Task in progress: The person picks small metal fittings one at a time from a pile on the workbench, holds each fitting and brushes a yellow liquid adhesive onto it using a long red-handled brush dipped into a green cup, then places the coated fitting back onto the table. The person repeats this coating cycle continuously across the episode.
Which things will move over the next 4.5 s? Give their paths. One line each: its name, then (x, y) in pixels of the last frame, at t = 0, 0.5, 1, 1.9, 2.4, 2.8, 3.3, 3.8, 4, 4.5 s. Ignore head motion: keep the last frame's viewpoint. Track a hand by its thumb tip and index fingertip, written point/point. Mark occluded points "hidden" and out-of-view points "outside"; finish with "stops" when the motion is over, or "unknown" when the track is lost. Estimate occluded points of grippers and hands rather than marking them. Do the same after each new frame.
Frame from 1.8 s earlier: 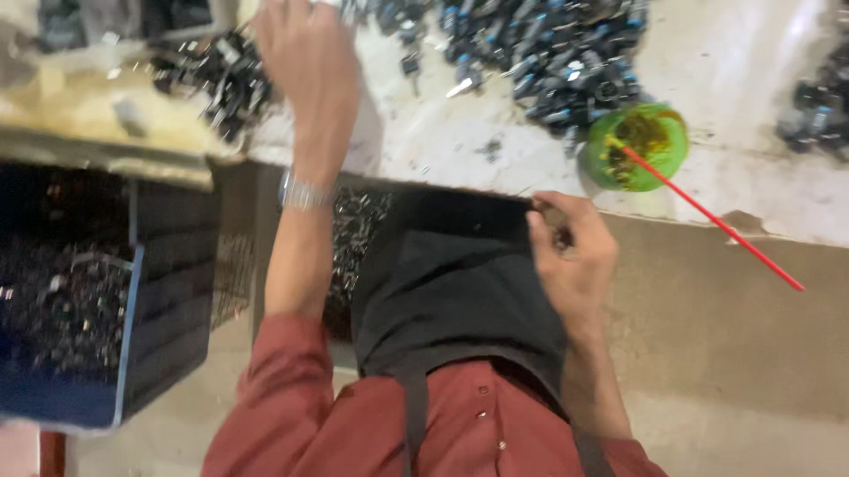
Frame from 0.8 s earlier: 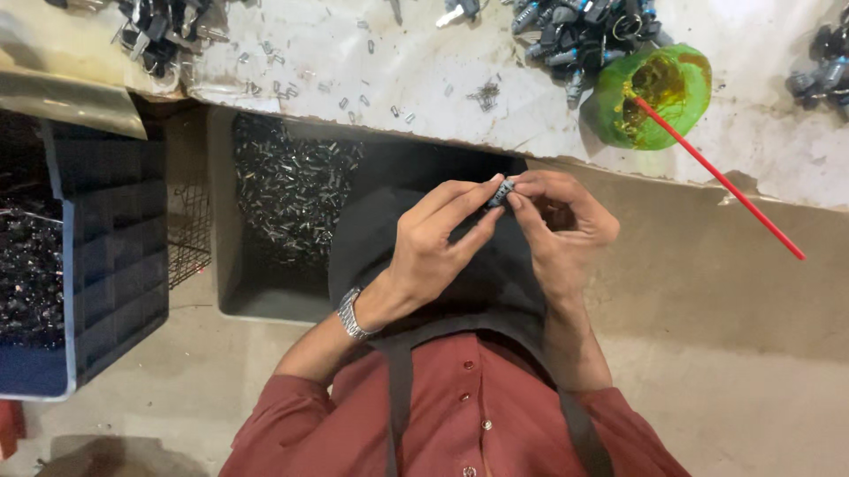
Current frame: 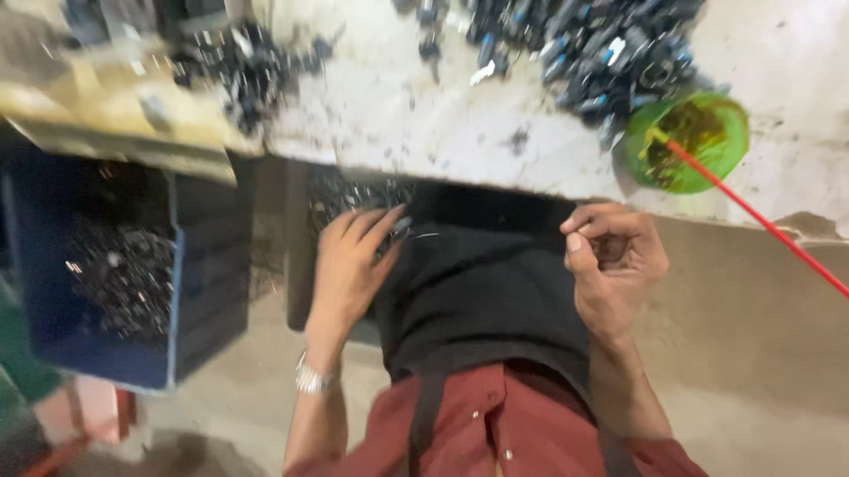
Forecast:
lock cylinder with keys: (399, 229) outside hidden hidden hidden hidden hidden hidden hidden hidden
lock cylinder with keys: hidden hidden hidden hidden hidden (469, 171) (536, 236) (521, 231) (474, 239) hidden
left hand: (400, 248)/(400, 209) outside outside (436, 128)/(415, 109) (416, 116)/(412, 90) (462, 190)/(460, 170) (527, 245)/(516, 231) (505, 244)/(502, 223) (457, 254)/(464, 223) (410, 129)/(404, 110)
right hand: (569, 232)/(590, 226) (565, 241)/(572, 233) (539, 240)/(539, 233) (529, 242)/(530, 234) (536, 237)/(537, 228) (544, 231)/(548, 225) (552, 234)/(564, 230) (538, 232)/(544, 231) (503, 244)/(508, 240) (520, 255)/(526, 250)

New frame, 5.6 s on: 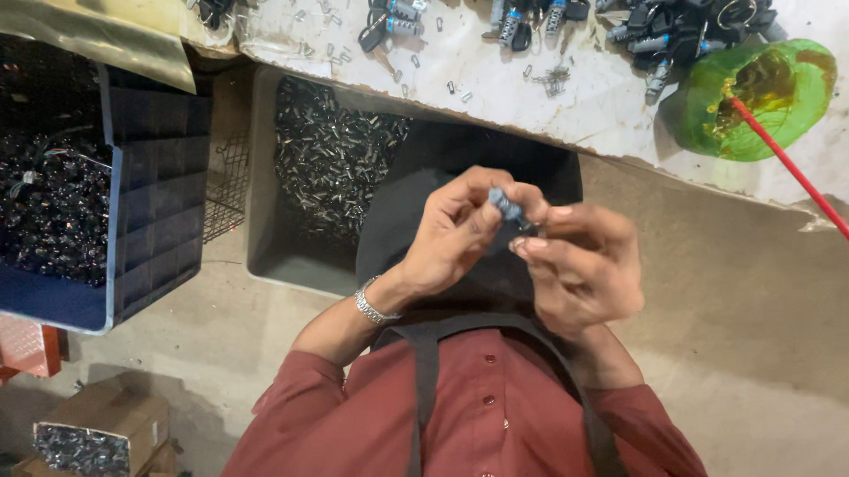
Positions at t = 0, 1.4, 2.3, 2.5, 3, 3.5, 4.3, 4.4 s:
red-handled brush: hidden hidden (748, 224) (716, 228) (690, 233) (777, 163) (829, 213) (829, 213)
lock cylinder with keys: (507, 209) (557, 214) (578, 171) (584, 169) (578, 167) (385, 135) hidden hidden
lock cylinder with keys: (397, 24) (397, 24) (397, 24) (397, 24) (397, 24) (397, 24) (410, 49) (426, 78)
left hand: (487, 210)/(510, 193) (532, 226)/(541, 202) (553, 186)/(564, 156) (558, 189)/(570, 159) (556, 181)/(560, 152) (394, 154)/(381, 116) (410, 76)/(413, 41) (432, 89)/(419, 60)
right hand: (524, 240)/(538, 242) (571, 215)/(578, 202) (827, 275)/(785, 249) (790, 274)/(752, 256) (751, 271)/(724, 251) (819, 210)/(784, 190) (550, 145)/(577, 110) (589, 131)/(604, 115)

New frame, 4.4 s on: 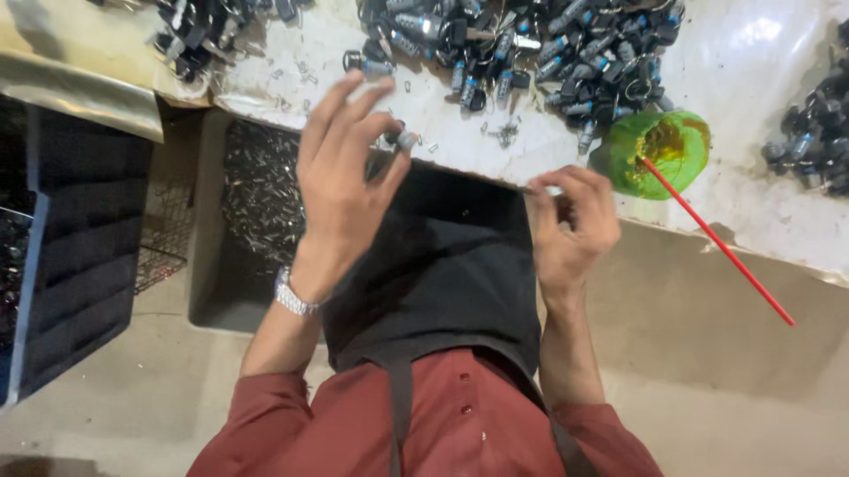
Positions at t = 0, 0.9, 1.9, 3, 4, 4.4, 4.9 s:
red-handled brush: (716, 241) (716, 241) (633, 257) (704, 242) (704, 242) (697, 249) (640, 250)
lock cylinder with keys: (402, 138) (524, 224) (547, 207) hidden hidden hidden hidden
lock cylinder with keys: (373, 65) (373, 65) (373, 65) (382, 114) (512, 229) (514, 214) (540, 206)
left hand: (402, 144)/(393, 122) (509, 237)/(510, 222) (531, 222)/(532, 195) (376, 130)/(376, 108) (506, 243)/(504, 221) (499, 229)/(506, 200) (527, 225)/(527, 194)
right hand: (533, 178)/(545, 166) (525, 230)/(546, 228) (662, 279)/(643, 264) (497, 192)/(524, 150) (521, 231)/(532, 228) (702, 247)/(689, 232) (683, 271)/(663, 262)

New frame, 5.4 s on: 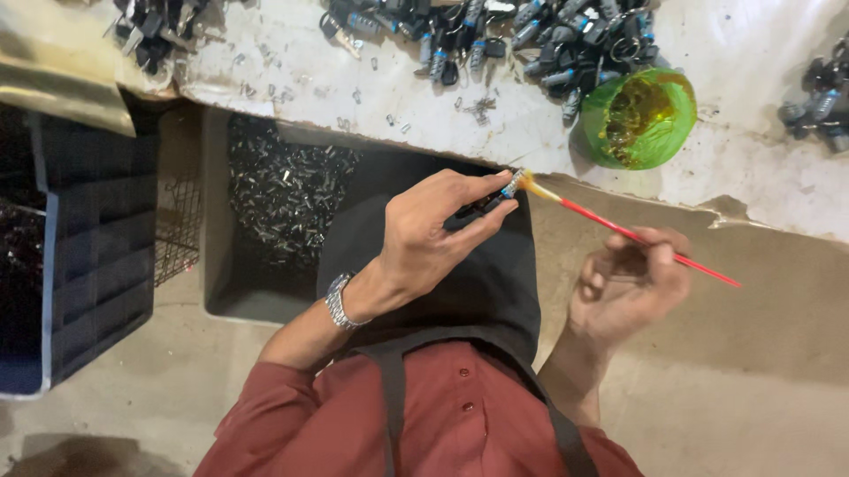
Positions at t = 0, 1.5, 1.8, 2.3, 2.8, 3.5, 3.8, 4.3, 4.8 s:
red-handled brush: (630, 233) (700, 200) (700, 200) (700, 200) (700, 200) (700, 200) (700, 200) (700, 200) (788, 221)
lock cylinder with keys: hidden hidden hidden hidden (370, 55) (499, 199) (508, 203) (517, 212) (502, 193)
left hand: (507, 207)/(503, 176) (473, 48)/(493, 16) (440, 2)/outside (355, 109)/(355, 87) (377, 70)/(353, 51) (489, 217)/(483, 192) (487, 223)/(494, 204) (501, 225)/(504, 209) (494, 205)/(495, 184)
right hand: (686, 253)/(661, 239) (480, 132)/(492, 83) (485, 120)/(490, 85) (506, 126)/(508, 120) (526, 133)/(530, 126) (513, 199)/(527, 196) (514, 208)/(529, 206) (526, 212)/(537, 211) (747, 235)/(724, 224)

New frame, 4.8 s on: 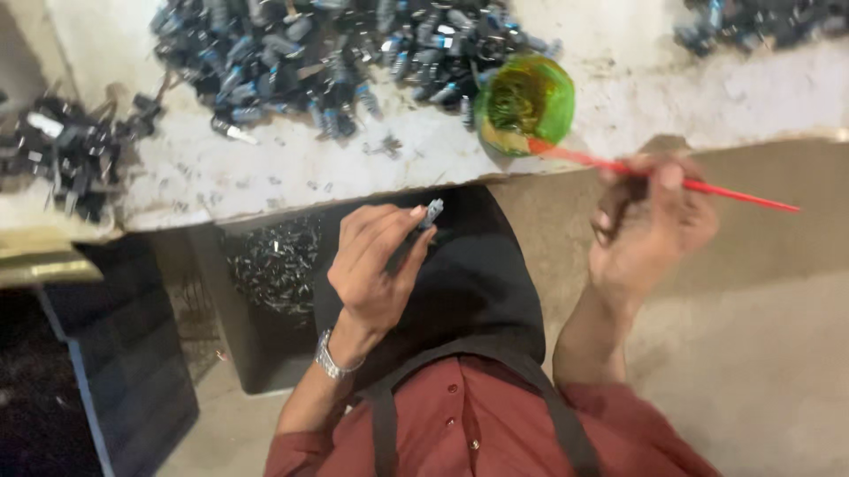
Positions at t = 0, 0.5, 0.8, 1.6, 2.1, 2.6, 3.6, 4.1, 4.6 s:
red-handled brush: (650, 174) (549, 213) (574, 212) (568, 155) (568, 155) (568, 155) (584, 168) (553, 210) (600, 180)
lock cylinder with keys: (430, 213) (441, 202) (445, 201) hidden hidden hidden hidden hidden hidden
lock cylinder with keys: hidden hidden hidden hidden (290, 194) (443, 215) (435, 207) (432, 208) (415, 214)
left hand: (430, 226)/(415, 209) (447, 216)/(428, 196) (445, 218)/(428, 199) (353, 162)/(316, 151) (283, 191)/(257, 194) (442, 232)/(426, 206) (434, 225)/(418, 203) (436, 222)/(417, 201) (414, 226)/(391, 210)
right hand: (679, 171)/(657, 166) (639, 199)/(610, 197) (677, 202)/(635, 199) (532, 164)/(532, 180) (429, 194)/(428, 174) (463, 209)/(468, 200) (643, 161)/(616, 158) (636, 212)/(603, 207) (682, 198)/(648, 181)

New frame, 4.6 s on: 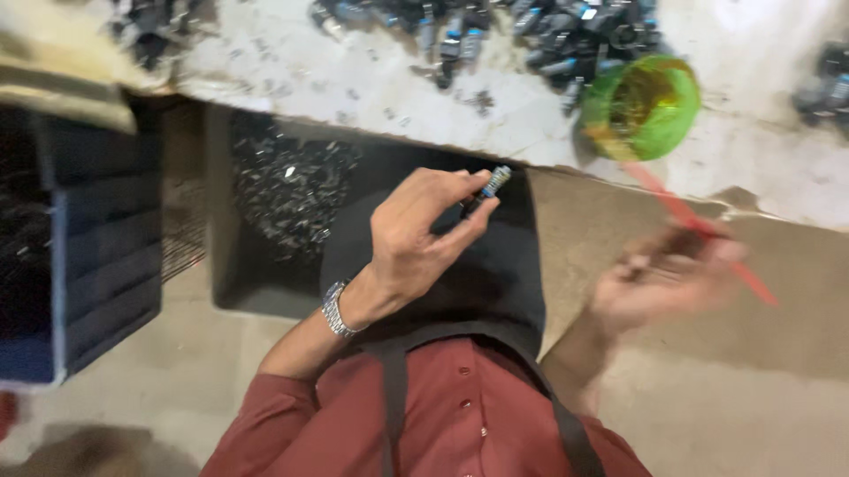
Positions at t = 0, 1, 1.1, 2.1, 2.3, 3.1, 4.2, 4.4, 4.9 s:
red-handled brush: (683, 215) (734, 183) (734, 183) (734, 183) (734, 183) (659, 215) (723, 182) stops
lock cylinder with keys: hidden (420, 103) (453, 133) (510, 200) (518, 214) (530, 178) hidden hidden hidden
left hand: (483, 196)/(473, 170) (423, 130)/(419, 97) (447, 149)/(456, 125) (487, 206)/(505, 195) (496, 217)/(512, 208) (504, 177)/(528, 175) (424, 86)/(399, 65) (431, 38)/(410, 26) (409, 101)/(415, 84)
right hand: (740, 260)/(711, 233) (486, 101)/(496, 53) (502, 107)/(510, 79) (521, 202)/(542, 202) (553, 192)/(572, 192) (724, 241)/(686, 232) (574, 181)/(573, 180) (502, 135)/(535, 86) (506, 120)/(533, 69)

